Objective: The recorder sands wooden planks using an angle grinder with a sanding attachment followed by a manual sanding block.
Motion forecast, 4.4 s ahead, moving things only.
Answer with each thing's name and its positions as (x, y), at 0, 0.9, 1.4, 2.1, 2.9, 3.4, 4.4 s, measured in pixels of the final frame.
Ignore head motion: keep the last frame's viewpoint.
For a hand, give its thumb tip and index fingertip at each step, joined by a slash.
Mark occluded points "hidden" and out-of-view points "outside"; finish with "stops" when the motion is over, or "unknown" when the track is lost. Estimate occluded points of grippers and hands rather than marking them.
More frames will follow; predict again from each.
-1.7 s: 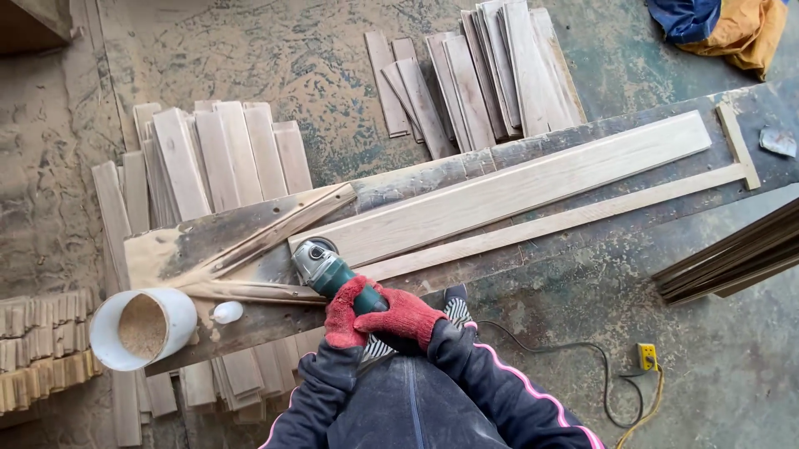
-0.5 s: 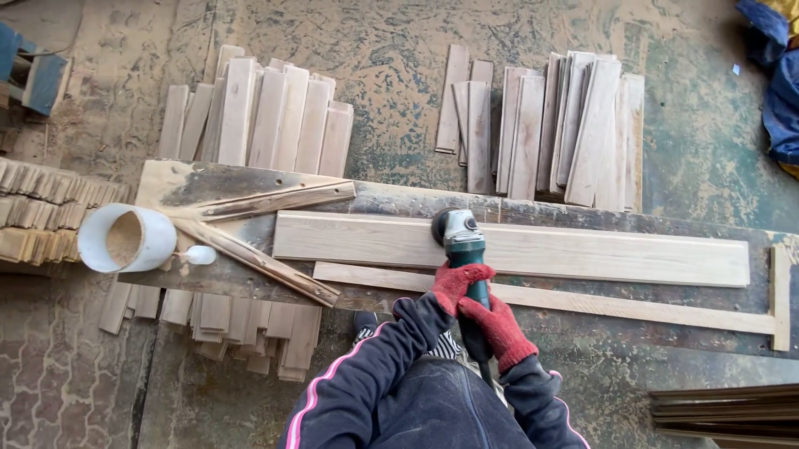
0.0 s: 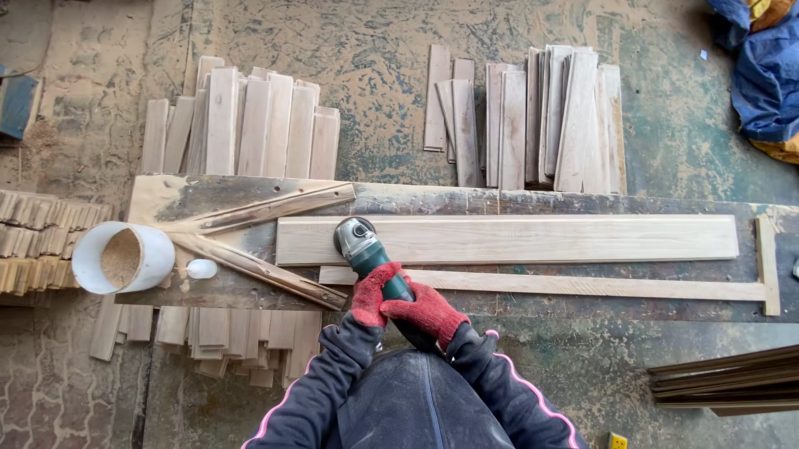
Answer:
teal angle grinder with sanding disc: (371, 262) (506, 265) (359, 270) (433, 268) (474, 265) (364, 271) (485, 264)
left hand: (402, 264)/(393, 264) (525, 286)/(511, 275) (388, 272)/(379, 269) (454, 280)/(448, 277) (494, 284)/(483, 275) (395, 273)/(390, 274) (504, 285)/(491, 276)
right hand: (376, 310)/(392, 303) (501, 315)/(498, 317) (352, 323)/(371, 320) (427, 320)/(440, 318) (477, 317)/(475, 314) (368, 325)/(384, 317) (487, 319)/(484, 317)

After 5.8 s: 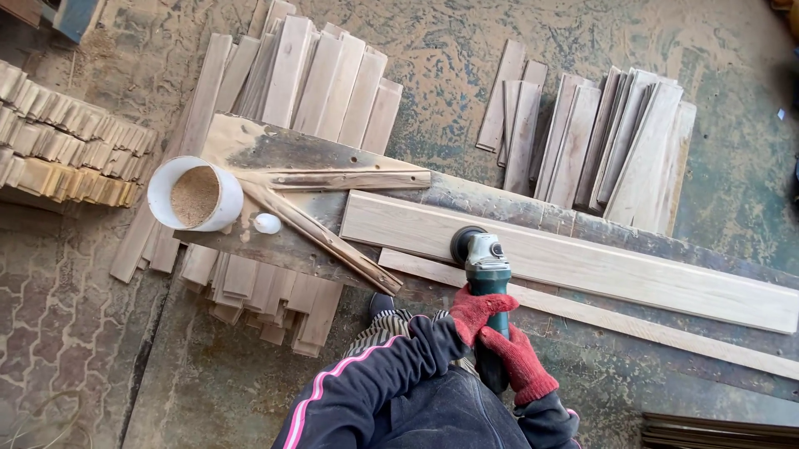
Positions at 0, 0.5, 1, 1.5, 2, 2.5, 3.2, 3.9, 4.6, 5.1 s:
teal angle grinder with sanding disc: (488, 277) (407, 274) (559, 290) (624, 311) (509, 268) (395, 263) (567, 299) (561, 308) (387, 262) (502, 271)
left hand: (503, 299)/(492, 289) (438, 279)/(433, 282) (574, 309)/(560, 298) (644, 338)/(620, 324) (531, 292)/(519, 281) (424, 271)/(414, 268) (587, 322)/(572, 309) (589, 335)/(570, 320) (420, 271)/(412, 269) (521, 291)/(509, 284)
right hand: (467, 331)/(479, 339) (413, 326)/(424, 316) (549, 336)/(551, 341) (605, 354)/(591, 356) (505, 322)/(501, 320) (391, 314)/(405, 314) (555, 351)/(555, 350) (550, 366)/(545, 360) (389, 316)/(403, 312) (485, 322)/(495, 327)

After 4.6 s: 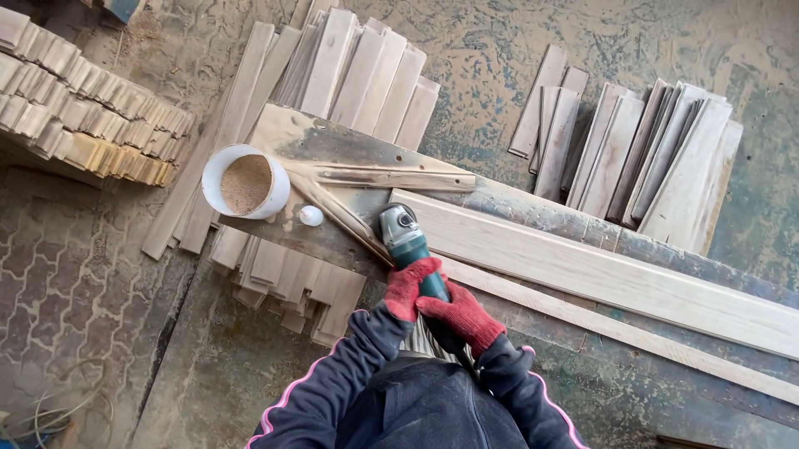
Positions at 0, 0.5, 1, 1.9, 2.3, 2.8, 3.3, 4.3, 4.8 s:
teal angle grinder with sanding disc: (411, 252) (527, 270) (487, 256) (594, 304) (657, 324) (581, 293) (671, 317) (588, 271) (584, 273)
left hand: (443, 263)/(433, 261) (545, 291)/(531, 283) (510, 275)/(500, 267) (612, 323)/(594, 314) (692, 352)/(666, 337) (605, 306)/(587, 301) (695, 338)/(674, 328) (612, 288)/(592, 279) (602, 285)/(581, 276)
right hand: (412, 307)/(426, 304) (508, 320)/(516, 325) (485, 308)/(486, 307) (592, 351)/(594, 354) (648, 376)/(635, 373) (593, 346)/(589, 342) (673, 365)/(666, 366) (601, 326)/(593, 322) (598, 328)/(601, 328)

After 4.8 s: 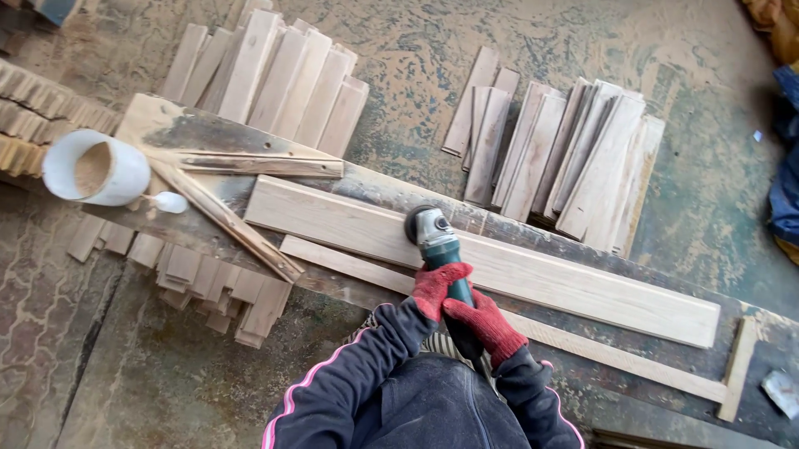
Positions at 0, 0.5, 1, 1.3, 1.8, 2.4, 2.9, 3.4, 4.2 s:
teal angle grinder with sanding disc: (443, 256) (571, 321) (494, 299) (408, 278) (415, 294) outside outside outside outside
long wide pale wooden plank: (482, 263) (482, 263) (482, 263) (482, 263) (482, 263) (482, 263) (482, 263) (504, 282) (449, 285)
left hand: (467, 269)/(456, 261) (594, 345)/(577, 330) (515, 324)/(503, 313) (432, 293)/(425, 285) (445, 308)/(432, 297) outside outside (733, 388)/(733, 360) (706, 383)/(679, 351)
right hand: (437, 307)/(449, 309) (557, 368)/(547, 369) (492, 355)/(489, 348) (410, 333)/(417, 327) (407, 353)/(422, 350) outside outside outside outside

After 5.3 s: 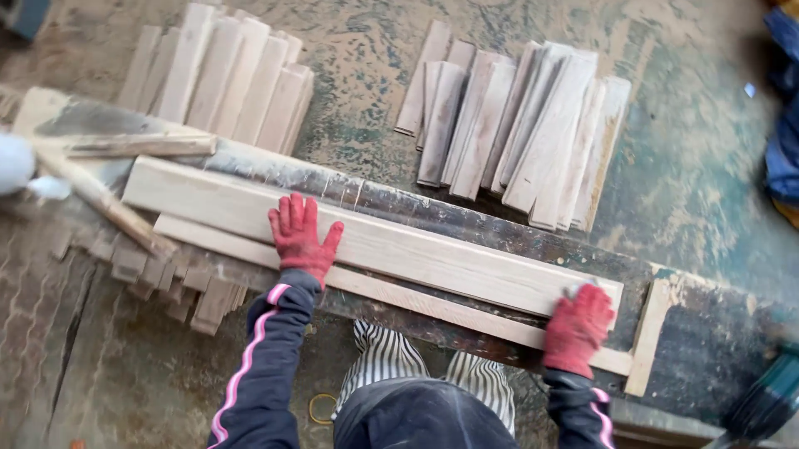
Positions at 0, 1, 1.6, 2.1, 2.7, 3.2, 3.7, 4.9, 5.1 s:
small gray sanding block: (579, 297) (517, 280) (538, 288) (540, 282) (481, 258) (494, 261) (455, 233) (479, 275) (444, 268)
long wide pale wooden plank: (372, 246) (338, 244) (336, 246) (335, 242) (331, 247) (324, 250) (328, 251) (328, 245) (322, 243)
left hand: (342, 225)/(311, 197) (329, 191)/(307, 156) (325, 191)/(303, 156) (325, 191)/(304, 156) (323, 188)/(301, 152) stops
right hand: (552, 297)/(573, 282) (480, 278)/(504, 264) (499, 282)/(523, 273) (501, 277)/(523, 265) (440, 279)/(452, 253) (459, 284)/(469, 253) (417, 261)/(431, 230) (436, 295)/(452, 269) (396, 287)/(418, 261)

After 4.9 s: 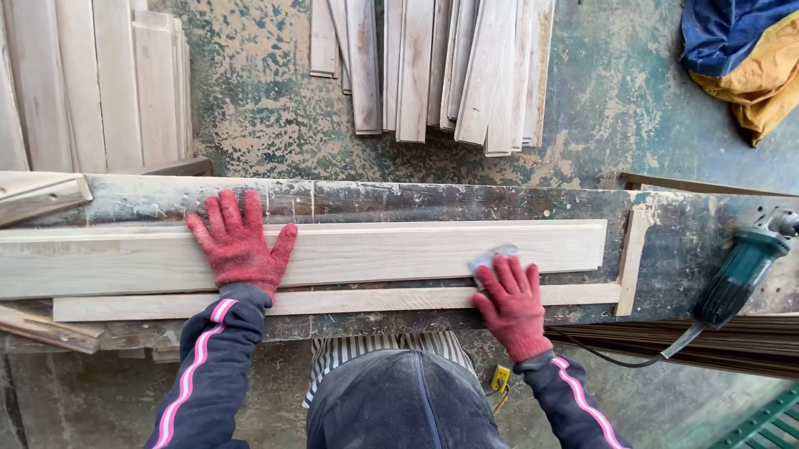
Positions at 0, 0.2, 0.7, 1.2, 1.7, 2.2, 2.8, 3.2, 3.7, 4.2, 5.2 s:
small gray sanding block: (494, 262) (456, 264) (507, 258) (554, 249) (535, 242) (478, 236) (518, 244) (338, 251) (314, 227) (331, 215) (440, 219)
long wide pale wooden plank: (300, 254) (292, 257) (302, 257) (310, 253) (303, 255) (306, 249) (313, 252) (329, 245) (324, 241) (306, 236) (289, 238)
left hand: (296, 228)/(251, 193) (298, 228)/(252, 193) (296, 228)/(250, 194) (300, 226)/(253, 191) (296, 226)/(251, 192) (299, 221)/(256, 186) (302, 222)/(256, 188) (293, 221)/(252, 187) (190, 223)/(147, 179) (184, 219)/(148, 178) (180, 215)/(148, 177)
right hand: (462, 298)/(470, 267) (418, 302)/(432, 269) (459, 290)/(475, 268) (503, 264)/(519, 244) (489, 259)/(508, 238) (466, 256)/(469, 231) (504, 252)/(512, 246) (349, 264)/(342, 251) (312, 239)/(313, 231) (320, 226)/(321, 222) (416, 219)/(423, 220)

